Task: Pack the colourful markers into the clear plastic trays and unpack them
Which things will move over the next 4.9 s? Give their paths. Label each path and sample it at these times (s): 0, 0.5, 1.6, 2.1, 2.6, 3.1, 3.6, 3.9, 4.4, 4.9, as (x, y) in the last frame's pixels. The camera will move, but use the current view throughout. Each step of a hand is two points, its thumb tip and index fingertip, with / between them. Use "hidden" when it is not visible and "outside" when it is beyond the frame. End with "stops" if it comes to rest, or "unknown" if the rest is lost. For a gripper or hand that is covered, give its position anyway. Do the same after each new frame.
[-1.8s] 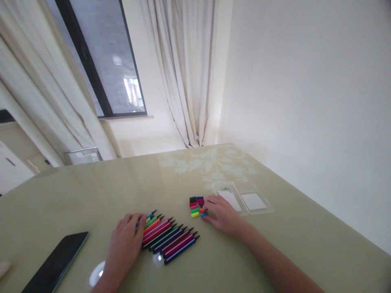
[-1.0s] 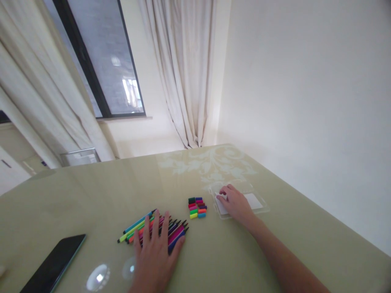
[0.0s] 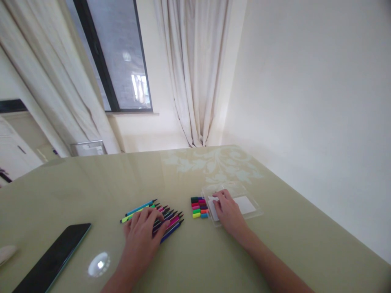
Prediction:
dark blue marker: (173, 230) (176, 226) (168, 218) (169, 217) (175, 230) (196, 262) stops
dark blue cap: (201, 199) (201, 199) (197, 191) (185, 206) (184, 219) (214, 255) stops
magenta cap: (202, 203) hidden hidden hidden hidden hidden (202, 200) (197, 194) (187, 207) (192, 215)
left hand: (165, 222)/(162, 221) (170, 228)/(167, 229) (171, 219)/(170, 219) (169, 219)/(173, 214) (181, 228)/(182, 226) (188, 245)/(188, 242) (172, 228)/(171, 229) (171, 220)/(171, 220) (170, 217)/(174, 213) (177, 223)/(179, 220)
right hand: (216, 200)/(212, 198) (206, 209)/(203, 209) (197, 193)/(197, 195) (185, 207)/(181, 208) (187, 207)/(184, 208) (200, 199)/(199, 203) (203, 200)/(202, 203) (197, 197)/(195, 197) (188, 206)/(186, 207) (191, 204)/(190, 206)

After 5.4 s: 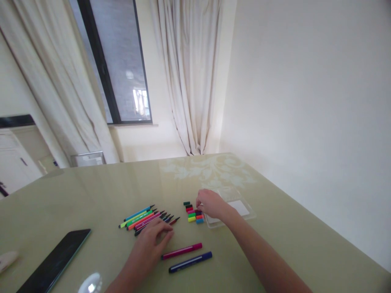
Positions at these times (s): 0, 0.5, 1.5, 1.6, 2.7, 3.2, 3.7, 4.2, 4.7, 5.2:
brown marker: (171, 224) (169, 220) (171, 219) (172, 219) (181, 246) stops
bright green marker: (140, 219) (140, 219) (140, 219) (140, 219) (140, 219) (143, 215) (142, 217) (167, 215) stops
brown cap: (199, 207) (193, 199) (184, 211) (185, 211) (196, 240) stops
bright green cap: (191, 216) (191, 216) (191, 216) (191, 216) (191, 216) (191, 216) (189, 217) (186, 196) (183, 203) (180, 206)
left hand: (172, 233)/(173, 234) (166, 220)/(168, 220) (167, 221)/(170, 218) (169, 222)/(171, 220) (134, 217)/(137, 218) (134, 218)/(137, 220) (135, 219)/(136, 220) (161, 217)/(164, 215) stops
right hand: (200, 206)/(198, 209) (194, 204)/(193, 203) (186, 211)/(183, 212) (186, 211)/(184, 212) (195, 213)/(190, 215) (195, 213)/(191, 214) (192, 217)/(191, 216) (187, 200)/(185, 198) (184, 205)/(181, 203) (182, 206)/(179, 205)

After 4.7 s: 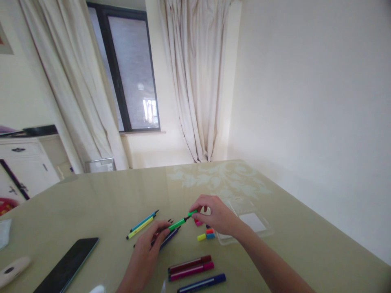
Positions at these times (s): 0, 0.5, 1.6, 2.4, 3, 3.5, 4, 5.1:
bright green marker: (176, 225) (177, 226) (191, 259) stops
pink marker: hidden hidden (157, 229) (170, 225) (174, 227) (173, 224) (177, 231) (187, 254)
red marker: (158, 233) (158, 233) (158, 233) hidden hidden hidden hidden (165, 226)
bright green cap: (192, 214) (189, 217) (207, 254) stops
pink cap: (199, 223) (199, 223) (197, 222) (193, 213) (191, 216) (190, 214) (190, 220) (203, 248)
red cap: (196, 220) (196, 220) (196, 220) (196, 220) (196, 220) (196, 220) hidden (190, 214)
left hand: (168, 228)/(172, 226) (171, 230)/(174, 226) (151, 230)/(156, 229) (164, 228)/(165, 229) (167, 227)/(168, 228) (167, 226)/(167, 227) (175, 233)/(176, 234) (161, 229)/(162, 230)
right hand: (193, 216)/(190, 214) (190, 217)/(188, 217) (199, 223)/(199, 224) (192, 214)/(190, 215) (191, 216)/(190, 217) (190, 215)/(188, 216) (190, 218)/(191, 222) (192, 214)/(190, 216)

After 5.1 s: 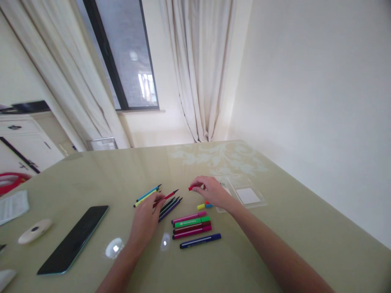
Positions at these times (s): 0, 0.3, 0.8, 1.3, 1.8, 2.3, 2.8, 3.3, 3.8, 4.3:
red marker: (168, 197) (174, 198) (184, 188) (189, 212) (185, 215) stops
yellow marker: (146, 199) (146, 199) (146, 199) (146, 199) (152, 192) (182, 192) (186, 194) (189, 194) (190, 210) (190, 209)
dark green marker: (168, 208) (168, 208) (168, 208) (168, 208) (168, 208) hidden hidden hidden (173, 202) (209, 188)
red cap: (191, 188) (189, 190) (194, 186) (203, 205) (197, 212) stops
yellow cap: (201, 207) (201, 207) (201, 207) (201, 207) (199, 205) (201, 195) (201, 194) (201, 195) (203, 209) (205, 208)
left hand: (164, 199)/(165, 200) (172, 200)/(173, 202) (179, 191)/(182, 190) (157, 181)/(158, 183) (152, 191)/(150, 193) (186, 190)/(187, 192) (187, 193)/(188, 195) (186, 189)/(187, 194) (173, 202)/(170, 205) (200, 182)/(201, 183)
right hand: (193, 188)/(190, 190) (190, 190)/(187, 191) (193, 185)/(190, 187) (202, 203)/(197, 204) (202, 202)/(201, 204) (203, 199)/(203, 198) (204, 197)/(204, 194) (202, 196)/(201, 194) (207, 206)/(204, 206) (207, 187)/(202, 192)

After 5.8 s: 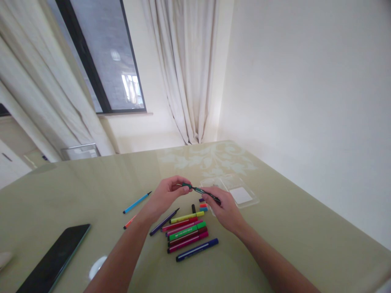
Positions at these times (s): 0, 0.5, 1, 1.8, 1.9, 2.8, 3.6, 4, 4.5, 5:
dark green marker: (206, 195) (202, 198) (201, 198) (195, 216) (195, 220) stops
dark purple marker: (164, 222) (164, 222) (164, 222) (164, 222) (164, 222) (178, 194) (186, 197) (187, 207) (184, 228) (184, 229)
black marker: (150, 223) (150, 223) (150, 223) (150, 223) (150, 223) (150, 223) hidden hidden hidden (144, 234)
dark green cap: (186, 186) (189, 192) (187, 191) (184, 214) (184, 222) stops
dark purple cap: (202, 199) (202, 199) (202, 199) (202, 199) (202, 199) (201, 199) (194, 198) (198, 205) (197, 213) (197, 223)
black cap: (194, 208) (194, 208) (194, 208) (194, 208) (194, 208) (194, 208) (194, 208) (194, 208) (187, 202) (157, 175)
left hand: (192, 189)/(191, 186) (193, 196)/(195, 194) (191, 197)/(194, 192) (176, 200)/(175, 202) (173, 207)/(171, 208) (184, 193)/(182, 194) (192, 196)/(191, 200) (191, 189)/(194, 199) (187, 203)/(190, 204) (160, 177)/(161, 174)
right hand: (204, 195)/(197, 191) (202, 197)/(195, 200) (202, 198)/(195, 195) (196, 215)/(197, 221) (195, 222)/(194, 222) (199, 200)/(198, 201) (198, 196)/(195, 200) (197, 203)/(197, 206) (189, 225)/(189, 223) (147, 228)/(148, 227)

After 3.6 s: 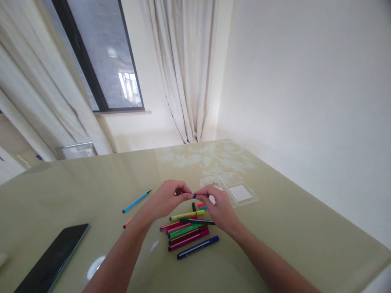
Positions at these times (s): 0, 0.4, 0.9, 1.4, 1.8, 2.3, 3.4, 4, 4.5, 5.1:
dark green marker: (197, 221) (197, 221) (197, 221) (197, 221) (197, 221) (197, 221) (197, 221) (197, 221) (204, 217) (183, 196)
dark purple marker: (186, 195) (188, 205) (185, 226) stops
black marker: hidden hidden hidden (144, 234) (203, 190) (209, 181) (203, 187) (201, 186) (212, 175) (215, 181)
dark purple cap: (195, 196) (199, 203) (199, 211) (200, 221) (200, 232) stops
black cap: (194, 207) (194, 207) (187, 201) (156, 174) (173, 177) (186, 183) (187, 185) (185, 181) (209, 163) (227, 175)
left hand: (193, 195)/(191, 199) (191, 188)/(194, 198) (187, 201)/(190, 202) (160, 176)/(161, 173) (175, 179)/(178, 175) (187, 186)/(192, 183) (190, 188)/(192, 183) (192, 188)/(192, 180) (212, 221)/(211, 218) (184, 189)/(181, 190)
right hand: (198, 195)/(196, 198) (198, 201)/(197, 204) (189, 223)/(189, 221) (147, 227)/(148, 226) (212, 186)/(215, 178) (218, 183)/(223, 178) (208, 190)/(207, 186) (207, 190)/(206, 187) (212, 181)/(212, 181) (211, 181)/(218, 173)

